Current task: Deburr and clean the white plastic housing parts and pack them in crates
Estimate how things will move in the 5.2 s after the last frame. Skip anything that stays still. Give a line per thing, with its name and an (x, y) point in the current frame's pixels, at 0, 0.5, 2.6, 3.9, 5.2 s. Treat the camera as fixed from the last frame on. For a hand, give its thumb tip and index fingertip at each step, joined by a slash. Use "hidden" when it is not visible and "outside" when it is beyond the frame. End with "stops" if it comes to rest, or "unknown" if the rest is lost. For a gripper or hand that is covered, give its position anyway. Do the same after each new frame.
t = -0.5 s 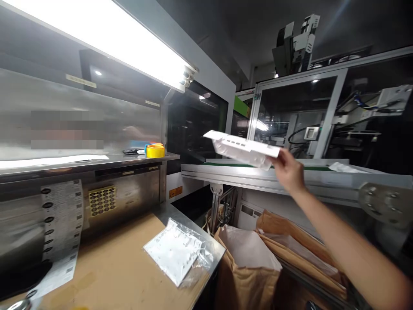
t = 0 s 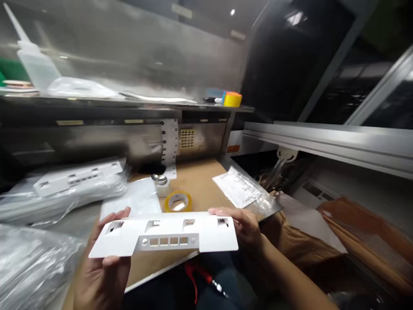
white plastic housing: (165, 234) (139, 259) (153, 254) (98, 288) (93, 248)
small white wipe: (179, 206) (179, 206) (179, 206) (174, 206) (77, 283)
right hand: (226, 223)/(218, 214) (203, 231)/(195, 222) (201, 240)/(200, 232) (176, 208)/(173, 211) (93, 273)/(78, 274)

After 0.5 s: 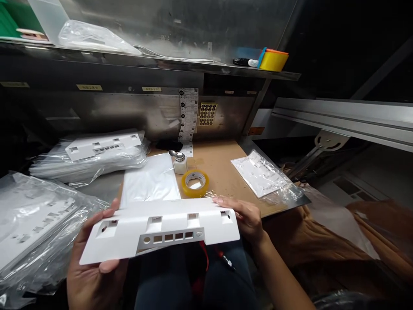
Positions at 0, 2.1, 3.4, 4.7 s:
white plastic housing: (161, 231) (173, 226) (126, 244) (119, 212)
small white wipe: (196, 184) (196, 184) (192, 183) (105, 244)
right hand: (227, 214)/(221, 204) (222, 222)/(220, 213) (194, 186)/(191, 188) (119, 238)/(106, 236)

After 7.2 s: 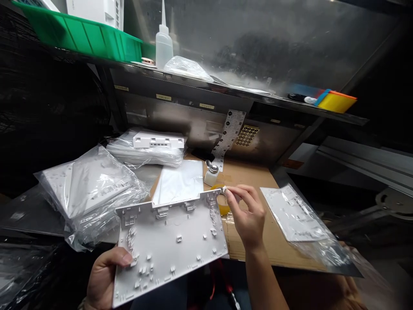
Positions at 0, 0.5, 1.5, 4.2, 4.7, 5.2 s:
white plastic housing: (170, 243) (176, 241) (174, 239) hidden (237, 245) (261, 238)
small white wipe: (224, 189) (180, 203) (180, 196) (225, 201) stops
red air blow gun: (223, 282) (223, 282) (223, 282) (208, 276) (221, 286) (221, 286)
left hand: (129, 263)/(143, 220) (169, 252)/(162, 203) (171, 249)/(157, 205) unknown
right hand: (228, 192)/(225, 189) (190, 211)/(185, 206) (189, 200)/(183, 194) (203, 297)/(207, 279) (272, 248)/(255, 239) (295, 251)/(282, 242)

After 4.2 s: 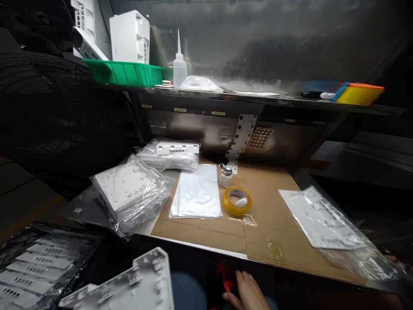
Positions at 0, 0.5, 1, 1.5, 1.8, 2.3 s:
white plastic housing: hidden (255, 246) (281, 242) (255, 242) (194, 259) (188, 241)
red air blow gun: (227, 276) (240, 288) (240, 288) (240, 288) hidden hidden
right hand: (222, 297)/(226, 281) (292, 251)/(275, 243) (320, 256)/(306, 248) (290, 248)/(276, 245) (230, 231)/(215, 230) (220, 216)/(209, 215)

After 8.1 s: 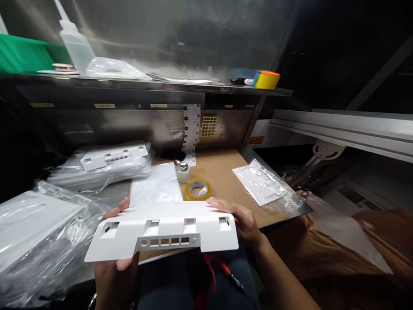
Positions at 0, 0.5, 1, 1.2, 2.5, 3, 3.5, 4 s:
white plastic housing: (163, 231) (182, 227) (185, 226) (183, 223) (181, 232) (190, 229) (143, 237) (131, 250)
small white wipe: (202, 192) (202, 192) (202, 192) (202, 192) (202, 192) (202, 192) (202, 192) (197, 180)
left hand: (127, 253)/(123, 205) (145, 252)/(131, 214) (139, 225)/(165, 214) (119, 231)/(154, 213) (156, 247)/(161, 240) (144, 256)/(168, 240) (105, 254)/(120, 219) (93, 268)/(97, 243)
right hand: (224, 219)/(214, 205) (219, 225)/(216, 205) (231, 230)/(225, 218) (234, 214)/(231, 199) (228, 219)/(222, 213) (231, 221)/(228, 217) (202, 211)/(195, 203) (197, 182)/(197, 180)

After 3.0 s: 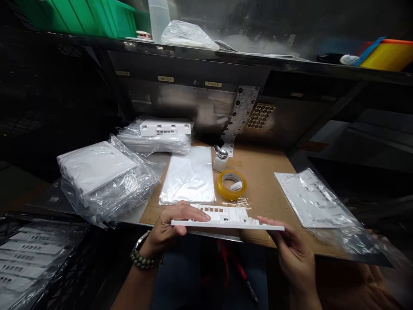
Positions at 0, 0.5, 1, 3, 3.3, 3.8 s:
white plastic housing: (226, 220) (177, 208) (165, 214) hidden (177, 205) (178, 220)
small white wipe: (236, 185) (236, 185) (234, 171) (233, 208) (233, 212) (245, 187)
left hand: (184, 229)/(204, 223) (149, 210)/(162, 185) (138, 217)/(142, 197) unknown
right hand: (271, 231)/(268, 224) (237, 205)/(230, 195) (234, 174)/(234, 171) (242, 211)/(239, 208) (240, 217)/(234, 211) (250, 192)/(247, 188)

